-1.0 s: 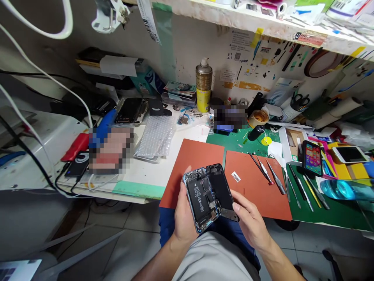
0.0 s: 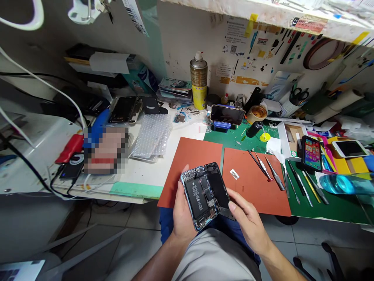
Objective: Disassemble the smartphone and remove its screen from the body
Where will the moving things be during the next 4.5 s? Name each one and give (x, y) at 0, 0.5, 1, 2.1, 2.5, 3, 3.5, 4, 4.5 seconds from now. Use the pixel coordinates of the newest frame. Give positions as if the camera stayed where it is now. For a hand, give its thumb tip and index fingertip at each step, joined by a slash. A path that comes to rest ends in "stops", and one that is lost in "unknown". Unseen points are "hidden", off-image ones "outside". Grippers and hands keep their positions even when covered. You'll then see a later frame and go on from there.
black smartphone with loose screen: (207, 196) (201, 195) (202, 192) (209, 185) stops
left hand: (181, 179)/(187, 168) (183, 182)/(188, 168) (184, 185)/(188, 170) (193, 196)/(196, 171) (192, 196)/(199, 173) (191, 197)/(203, 175) (190, 194)/(206, 175) (194, 196)/(206, 175) (193, 193)/(205, 175)
right hand: (228, 204)/(219, 189) (216, 209)/(210, 193) (204, 216)/(208, 189) (222, 194)/(212, 177) (222, 195)/(211, 176) (224, 195)/(214, 175) (224, 193)/(217, 172) (224, 194)/(217, 172) (226, 198)/(225, 170)

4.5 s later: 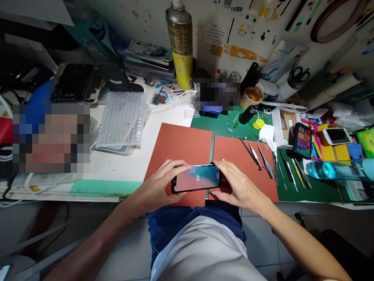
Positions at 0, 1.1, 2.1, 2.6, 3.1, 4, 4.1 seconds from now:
right hand: (215, 191)/(215, 163) (265, 165)/(266, 154) (267, 139)/(257, 123) (269, 129)/(277, 113) (272, 136)/(272, 115) (269, 136)/(261, 122) (270, 135)/(264, 120)

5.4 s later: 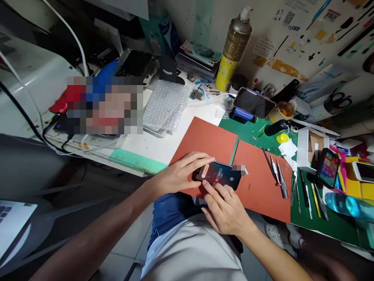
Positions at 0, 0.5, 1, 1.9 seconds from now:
right hand: (203, 207)/(203, 196) (198, 209)/(200, 193) (203, 198)/(203, 185) (288, 178)/(283, 179)

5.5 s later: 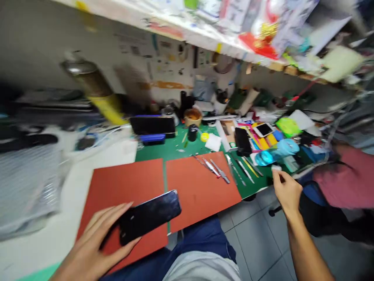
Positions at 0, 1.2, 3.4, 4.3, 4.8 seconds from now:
black smartphone with loose screen: (150, 216) (146, 220) (145, 216) (136, 219) (136, 217)
thin metal pry tool: hidden (212, 175) (235, 172) (171, 201) (161, 201)
left hand: (132, 233)/(135, 207) (126, 245)/(132, 212) (111, 208)/(133, 204) (110, 211)/(130, 198) (126, 223)/(133, 199)
right hand: (270, 170)/(269, 174) (178, 215)/(150, 197) (236, 178)/(237, 174) (174, 201)/(179, 197) (164, 201)/(170, 200)

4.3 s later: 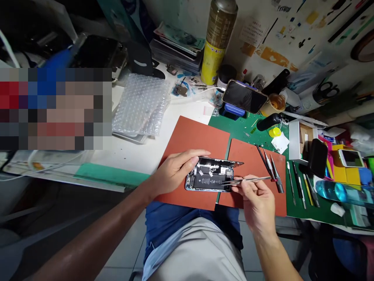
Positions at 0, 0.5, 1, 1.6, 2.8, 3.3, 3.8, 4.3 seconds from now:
thin metal pry tool: (247, 180) (235, 174) (235, 174) (233, 173) (237, 177) (234, 175) (233, 176) (233, 179)
left hand: (196, 158)/(208, 155) (200, 173)/(213, 158) stops
right hand: (245, 180)/(245, 178) (233, 174)/(233, 175) (232, 173)/(233, 175) (231, 172)/(232, 174) (232, 176)/(234, 175) (230, 174)/(232, 175) (229, 174)/(230, 175) (230, 176)/(231, 179)

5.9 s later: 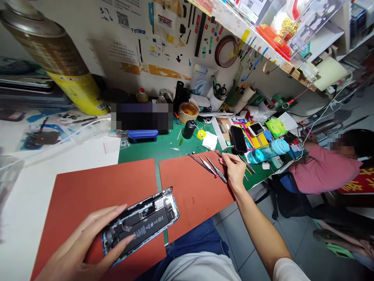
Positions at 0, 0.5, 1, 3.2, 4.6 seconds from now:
thin metal pry tool: (224, 158) (228, 163) (231, 170) stops
right hand: (223, 153)/(224, 154) (233, 159)/(230, 157) (235, 180)/(234, 177) (240, 173)/(238, 176) (250, 166)/(248, 165)

